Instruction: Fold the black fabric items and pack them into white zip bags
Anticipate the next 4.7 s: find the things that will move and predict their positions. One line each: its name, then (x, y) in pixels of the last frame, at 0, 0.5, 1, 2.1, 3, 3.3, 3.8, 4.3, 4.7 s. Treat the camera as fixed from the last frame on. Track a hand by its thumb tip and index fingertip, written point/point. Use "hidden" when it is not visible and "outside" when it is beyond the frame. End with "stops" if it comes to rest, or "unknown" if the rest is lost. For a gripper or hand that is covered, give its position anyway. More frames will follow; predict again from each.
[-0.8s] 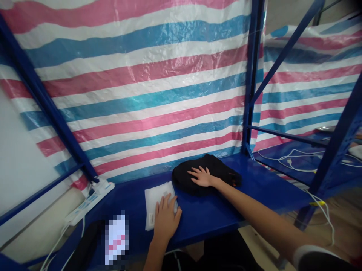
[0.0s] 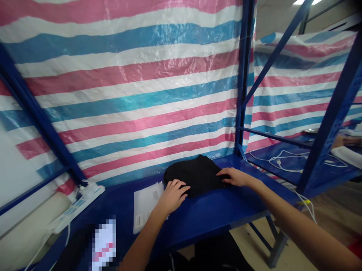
black fabric item: (198, 183) (195, 184) (194, 184) (205, 187) (202, 203) (212, 214) (204, 218) (201, 201) (206, 217)
left hand: (186, 194)/(192, 188) (185, 188)/(188, 181) (184, 180)/(187, 177) (188, 198)/(193, 198) (188, 205)/(185, 196) (190, 218)/(188, 205) (192, 213)/(180, 196) (194, 215)/(181, 191) (196, 223)/(195, 209)
right hand: (223, 180)/(215, 176) (200, 198)/(195, 186) (193, 178)/(191, 178) (235, 187)/(229, 188) (212, 210)/(206, 197) (214, 237)/(201, 213) (213, 201)/(204, 190) (203, 181)/(199, 173) (210, 209)/(199, 196)

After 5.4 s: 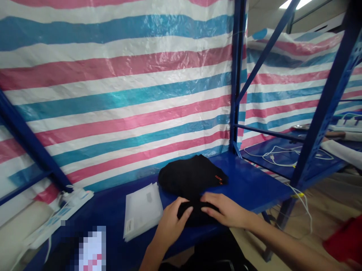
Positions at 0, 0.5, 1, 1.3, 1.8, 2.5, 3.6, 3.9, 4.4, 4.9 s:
black fabric item: (196, 211) (198, 215) (203, 217) (197, 216) (187, 198) (192, 193) (189, 191) (191, 190) (188, 195) hidden
white zip bag: hidden hidden (143, 206) (146, 205) (159, 185) (176, 179) (179, 196) (180, 198) (190, 206) (194, 207)
left hand: (190, 208)/(191, 205) (192, 208)/(192, 201) (173, 195)/(173, 194) (153, 199)/(151, 203) (158, 196)/(161, 189) (185, 208)/(186, 184) (184, 200)/(183, 186) (179, 199)/(187, 194) (188, 200)/(190, 188) (195, 199)/(196, 196)
right hand: (204, 211)/(200, 207) (200, 206)/(199, 204) (209, 218)/(212, 206) (206, 215)/(209, 204) (193, 195)/(200, 190) (192, 183)/(199, 186) (198, 197)/(192, 188) (194, 197)/(186, 190) (195, 203)/(187, 195) (198, 195)/(193, 197)

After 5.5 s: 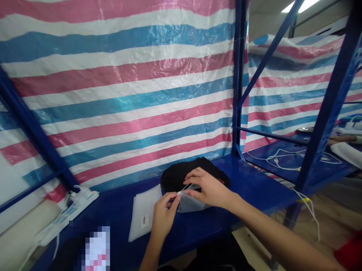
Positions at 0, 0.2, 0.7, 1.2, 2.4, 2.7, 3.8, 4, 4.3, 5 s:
white zip bag: (191, 202) (195, 201) (190, 205) (195, 211) (97, 200) stops
black fabric item: hidden hidden hidden hidden (197, 184) (196, 184) (205, 200) (218, 220) (216, 211) (211, 227)
left hand: (180, 197)/(181, 197) (182, 198)/(185, 198) (172, 202)/(174, 204) (187, 198)/(189, 200) (104, 183)/(103, 189) (173, 187)/(175, 179) (190, 222)/(198, 219) (192, 233)/(199, 226) (188, 198)/(190, 196) (193, 225)/(186, 209)
right hand: (187, 191)/(184, 185) (180, 198)/(178, 198) (195, 192)/(195, 193) (190, 199)/(189, 199) (216, 187)/(212, 183) (221, 186)/(217, 181) (252, 206)/(247, 204) (260, 212)/(254, 209) (235, 191)/(229, 189) (223, 230)/(206, 214)

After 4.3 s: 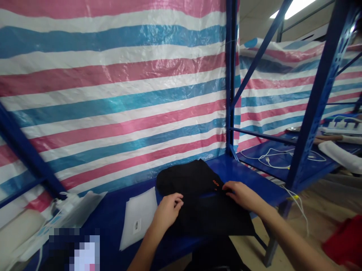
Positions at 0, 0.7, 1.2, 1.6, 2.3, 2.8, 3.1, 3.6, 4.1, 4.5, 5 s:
black fabric item: (210, 214) (205, 230) (197, 205) (199, 218) (199, 226) (200, 228) (198, 215) (198, 215) (197, 219) (199, 230) (195, 207)
white zip bag: hidden hidden hidden hidden hidden hidden hidden hidden hidden (142, 216) (145, 207)
left hand: (182, 202)/(185, 199) (187, 230)/(180, 213) (184, 222)/(170, 193) (187, 223)/(179, 204) (194, 255)/(193, 230) (186, 246)/(192, 242) (192, 220)/(191, 224) (191, 206)/(191, 209) (193, 209)/(193, 210) (189, 212)/(188, 213) (149, 205)/(150, 206)
right hand: (230, 193)/(223, 191) (217, 234)/(201, 217) (199, 184)/(192, 176) (211, 197)/(193, 185) (214, 263)/(193, 219) (221, 241)/(198, 228) (207, 223)/(203, 221) (201, 203)/(201, 201) (203, 209)/(203, 207) (208, 236)/(204, 226) (201, 210)/(198, 195)

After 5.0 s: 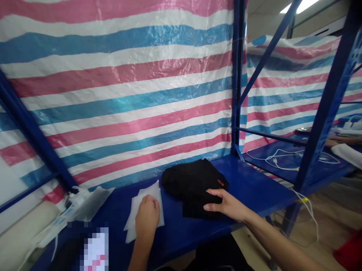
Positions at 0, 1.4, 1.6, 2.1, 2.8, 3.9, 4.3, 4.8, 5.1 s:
black fabric item: (199, 205) (196, 198) (196, 196) (194, 209) (185, 196) (175, 195) (177, 203) (181, 206) hidden
white zip bag: (151, 202) (171, 187) (171, 189) (182, 198) (172, 207) (170, 211) (176, 220) (184, 218) (185, 213)
left hand: (154, 201)/(155, 202) (175, 207)/(189, 192) (181, 211)/(189, 195) (182, 217)/(185, 197) (182, 206)/(178, 187) (176, 200)/(175, 185) (169, 189)/(173, 186) (179, 218)/(182, 210) (178, 210)/(183, 214)
right hand: (205, 207)/(203, 193) (191, 197)/(190, 190) (192, 193)/(194, 187) (191, 196)/(192, 201) (198, 199)/(192, 189) (187, 204)/(181, 189) (192, 220)/(187, 209) (194, 214)/(188, 215) (197, 210)/(194, 211)

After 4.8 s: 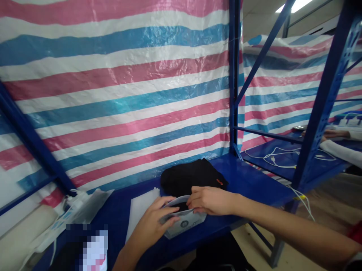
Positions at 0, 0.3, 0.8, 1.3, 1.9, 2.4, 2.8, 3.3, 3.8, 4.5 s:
white zip bag: (183, 218) (184, 213) (192, 208) (188, 210) (186, 211) (106, 203) (103, 204) stops
black fabric item: hidden hidden hidden hidden hidden (195, 184) (196, 184) (196, 182) (212, 223) (214, 214)
left hand: (178, 219)/(182, 211) (177, 211)/(182, 214) (199, 202)/(200, 194) (179, 203)/(181, 205) (174, 203)/(176, 205) (93, 196)/(92, 200) (184, 200)/(184, 188) (179, 188)/(183, 185) (193, 251)/(199, 237) (189, 213)/(187, 202)
right hand: (194, 214)/(188, 215) (196, 210)/(193, 211) (200, 201)/(197, 193) (205, 192)/(207, 187) (203, 190)/(203, 183) (219, 195)/(212, 185) (220, 187)/(217, 184) (218, 175)/(214, 175) (270, 219)/(265, 215) (208, 242)/(198, 204)

